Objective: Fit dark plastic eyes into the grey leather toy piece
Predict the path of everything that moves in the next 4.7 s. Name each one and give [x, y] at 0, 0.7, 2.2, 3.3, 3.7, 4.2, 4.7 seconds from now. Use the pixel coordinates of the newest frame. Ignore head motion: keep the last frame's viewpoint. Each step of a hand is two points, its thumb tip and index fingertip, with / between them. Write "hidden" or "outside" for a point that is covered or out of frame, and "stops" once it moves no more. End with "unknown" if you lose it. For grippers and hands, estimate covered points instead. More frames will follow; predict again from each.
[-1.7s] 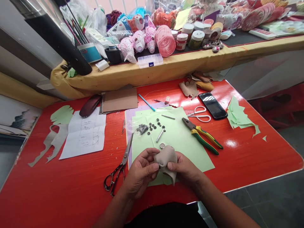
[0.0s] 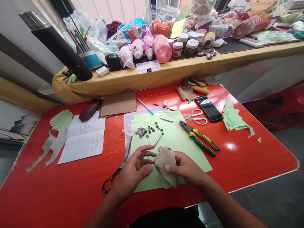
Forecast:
grey leather toy piece: [166, 165] [155, 163] [148, 144] [150, 147] [152, 144] [151, 145] [151, 147]
left hand: [154, 163]/[155, 147] [148, 154]/[150, 147] [147, 148]/[148, 147] [147, 145]/[148, 140] [148, 152]/[142, 130] [147, 150]/[146, 154] [147, 149]/[146, 153]

